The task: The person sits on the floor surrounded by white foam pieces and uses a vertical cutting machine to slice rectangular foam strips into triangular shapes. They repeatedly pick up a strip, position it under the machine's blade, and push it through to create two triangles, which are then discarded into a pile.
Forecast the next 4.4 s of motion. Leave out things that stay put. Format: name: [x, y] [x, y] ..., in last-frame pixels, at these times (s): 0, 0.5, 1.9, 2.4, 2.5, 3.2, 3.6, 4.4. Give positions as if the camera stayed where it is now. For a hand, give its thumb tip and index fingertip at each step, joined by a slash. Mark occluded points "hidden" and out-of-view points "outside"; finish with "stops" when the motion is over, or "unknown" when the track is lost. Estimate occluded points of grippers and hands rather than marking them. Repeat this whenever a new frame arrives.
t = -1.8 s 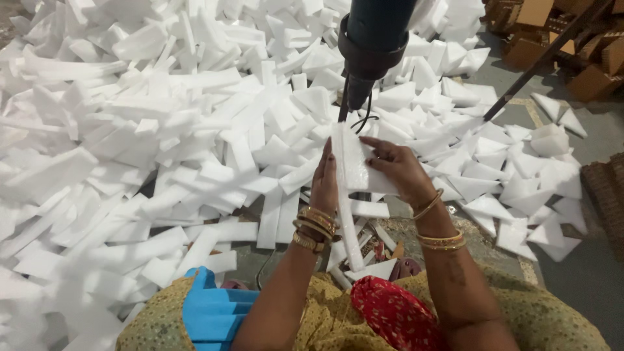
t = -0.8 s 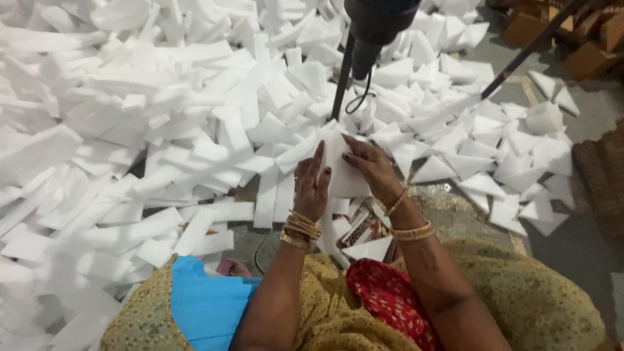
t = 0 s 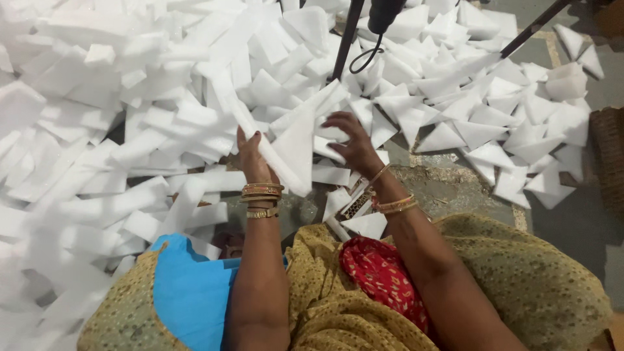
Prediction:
white foam strip: [258, 141] [241, 139] [272, 155] [308, 152] [306, 148] [323, 159] [327, 160] [332, 160]
white foam triangle: [295, 151] [276, 156] [293, 171] [335, 160] [334, 155] [345, 172] [349, 174] [354, 176]
white foam triangle: hidden hidden [340, 130] [326, 114] [323, 112] [345, 125] [350, 126] [356, 128]
left hand: [257, 132]/[241, 119] [245, 134]/[226, 120] [275, 141]/[256, 125] [302, 131]/[287, 107] [302, 129]/[285, 105] [324, 136]/[310, 104] [329, 139]/[316, 105] [329, 133]/[325, 108]
right hand: [327, 148]/[323, 131] [338, 163]/[343, 144] [351, 126]/[355, 123] [364, 109]/[360, 123] [359, 110]/[359, 124] [353, 127]/[353, 97] [356, 130]/[357, 98] [362, 128]/[359, 100]

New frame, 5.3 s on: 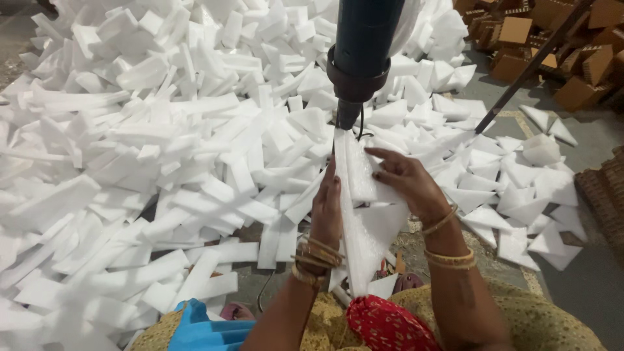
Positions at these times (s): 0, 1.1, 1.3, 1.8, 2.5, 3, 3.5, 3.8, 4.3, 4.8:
white foam strip: [349, 213] [327, 241] [326, 242] [323, 202] hidden hidden hidden hidden hidden hidden
white foam triangle: [375, 230] [348, 250] [347, 251] [330, 231] hidden hidden hidden hidden hidden hidden
white foam triangle: [367, 178] [345, 209] [345, 211] [349, 202] hidden hidden hidden hidden hidden hidden
long white foam strip: [345, 253] [345, 253] [345, 253] [345, 253] [345, 253] [345, 253] [345, 253] [352, 234] [380, 207] [452, 188]
left hand: [336, 181]/[334, 157] [325, 217]/[315, 192] [328, 223]/[316, 193] [323, 231]/[312, 205] outside [140, 216]/[134, 209] [309, 274]/[308, 274] [317, 270]/[317, 263] [335, 234]/[334, 229] [347, 226]/[350, 223]
right hand: [373, 176]/[367, 151] [346, 206]/[339, 179] [344, 205]/[337, 178] [354, 190]/[354, 167] [362, 204]/[358, 199] [370, 231]/[368, 228] [361, 266]/[367, 250] [357, 274]/[364, 263] [359, 256]/[354, 253] [393, 234]/[395, 231]

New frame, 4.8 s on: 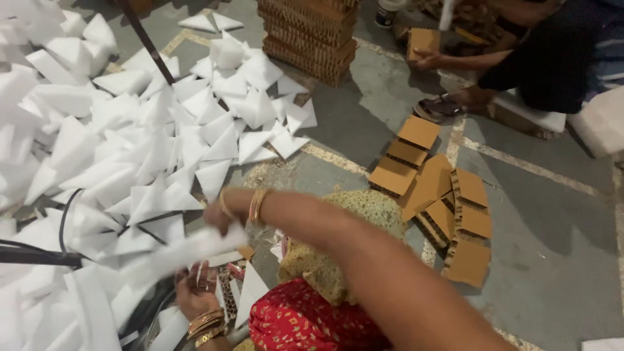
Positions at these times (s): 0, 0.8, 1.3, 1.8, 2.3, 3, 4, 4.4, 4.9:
long white foam strip: [185, 253] [312, 89] [303, 62] [273, 78] [267, 119] [265, 86] [221, 196] [198, 238] outside
heap of white foam triangles: [219, 122] [219, 122] [219, 122] [237, 122] [240, 152] [238, 200] [211, 216] [184, 253] [184, 253]
left hand: [183, 277]/[183, 266] [227, 271]/[220, 264] [168, 161]/[131, 152] [201, 176]/[165, 165] [233, 197]/[202, 187] [210, 287]/[195, 281] [205, 306]/[188, 295] [176, 345]/[150, 337] outside
right hand: [223, 235]/[223, 228] [335, 122]/[340, 114] [328, 100]/[332, 97] [304, 118]/[299, 110] [305, 149]/[294, 140] [306, 116]/[303, 104] [279, 193]/[267, 184] [244, 176]/[229, 174] [180, 350]/outside

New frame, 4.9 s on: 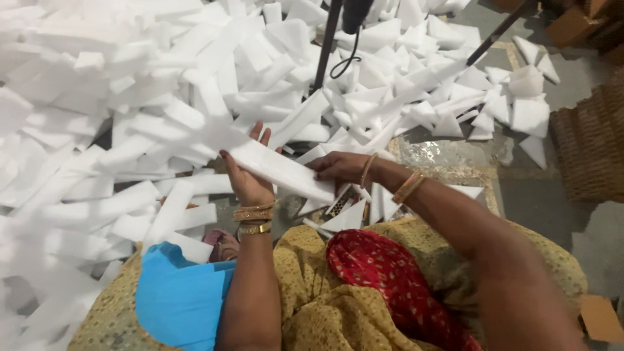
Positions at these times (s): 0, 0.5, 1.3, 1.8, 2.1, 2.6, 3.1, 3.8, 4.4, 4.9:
long white foam strip: [273, 166] [270, 181] [273, 190] [288, 176] [287, 178] [301, 182] [305, 180] [327, 148] [348, 138] [326, 176]
white foam triangle: hidden [319, 171] [304, 151] [302, 132] [303, 132] [318, 148] [319, 150] [344, 119] [369, 97] [344, 141]
left hand: [225, 154]/[240, 130] [242, 147]/[249, 140] [258, 152]/[251, 145] [278, 138]/[271, 128] [273, 138]/[270, 128] [286, 138]/[281, 118] [290, 138]/[287, 121] [306, 97]/[319, 83] [334, 72]/[338, 54] [307, 122]/[306, 99]
right hand: [319, 179]/[304, 173] [332, 165]/[333, 159] [314, 165]/[319, 155] [317, 123]/[323, 109] [312, 128]/[317, 103] [321, 140]/[312, 116] [323, 143]/[314, 120] [345, 108]/[339, 86] [370, 77]/[361, 57] [346, 129]/[339, 103]

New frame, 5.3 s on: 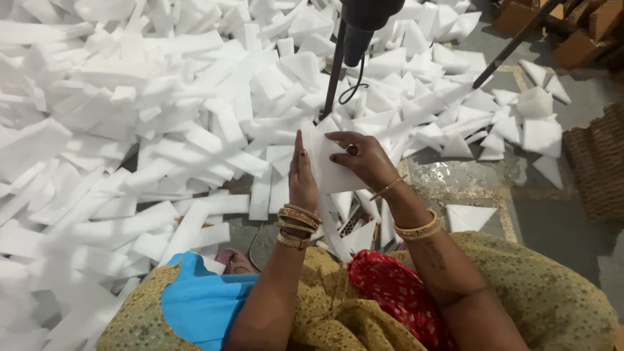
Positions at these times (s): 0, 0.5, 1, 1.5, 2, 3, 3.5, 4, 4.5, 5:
long white foam strip: [322, 200] [290, 183] [273, 179] [299, 181] [303, 177] [316, 189] [319, 190] [321, 191] [328, 172] [336, 124]
white foam triangle: [333, 169] [313, 184] [300, 181] [318, 197] [323, 195] [335, 207] [338, 208] [341, 209] [350, 188] [362, 135]
white foam triangle: hidden hidden hidden [372, 174] [321, 149] [339, 168] [341, 169] [343, 169] [350, 147] [365, 93]
left hand: [302, 153]/[300, 132] [279, 158]/[300, 149] [265, 160]/[261, 149] [296, 160]/[293, 150] [296, 156]/[291, 144] [314, 157]/[310, 140] [319, 160]/[313, 142] [321, 159]/[316, 142] [322, 134]/[324, 123] [328, 69]/[332, 68]
right hand: [333, 159]/[329, 137] [323, 189]/[316, 177] [358, 169]/[355, 159] [378, 180]/[378, 174] [330, 159]/[333, 146] [342, 156]/[337, 137] [344, 154]/[337, 139] [346, 154]/[339, 139] [353, 131]/[344, 118] [365, 72]/[354, 63]

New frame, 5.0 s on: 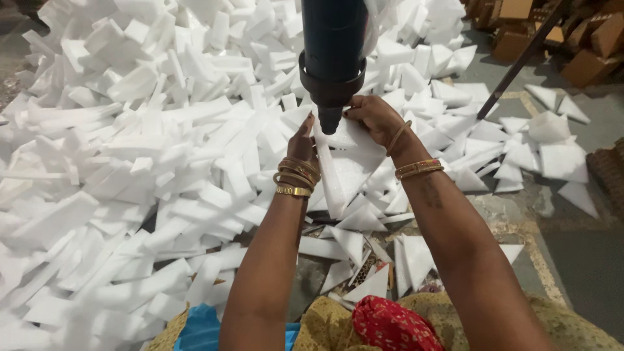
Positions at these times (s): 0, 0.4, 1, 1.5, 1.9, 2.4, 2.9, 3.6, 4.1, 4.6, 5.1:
long white foam strip: [327, 166] [332, 198] [324, 249] [305, 259] [177, 258] hidden hidden hidden hidden hidden hidden
white foam triangle: [353, 174] [360, 205] [351, 258] [331, 272] [197, 274] hidden hidden hidden hidden hidden hidden
white foam triangle: [349, 135] [351, 159] [341, 219] [325, 232] [192, 234] hidden hidden hidden hidden hidden hidden
white foam strip: hidden hidden [287, 239] [287, 239] [287, 239] [287, 239] [287, 239] [279, 243] [255, 228] [283, 232] [315, 273]
white foam triangle: hidden hidden hidden hidden hidden hidden [344, 241] [344, 235] [341, 211] [330, 201] [335, 230]
left hand: [311, 118]/[317, 115] [316, 148]/[322, 135] [309, 211]/[305, 189] [305, 227]/[293, 199] [163, 263]/[153, 244] [68, 261]/[84, 255] [294, 265]/[284, 259] [281, 253]/[287, 265] [244, 229]/[233, 232] [245, 196]/[254, 189] [303, 221]/[309, 212]
right hand: [346, 116]/[335, 109] [352, 139]/[340, 128] [333, 196]/[321, 177] [313, 210]/[302, 187] [332, 203]/[330, 194] [373, 246]/[375, 237] [351, 253]/[355, 236] [362, 248]/[357, 235] [352, 220]/[356, 209] [366, 206]/[361, 190] [354, 223]/[360, 195]

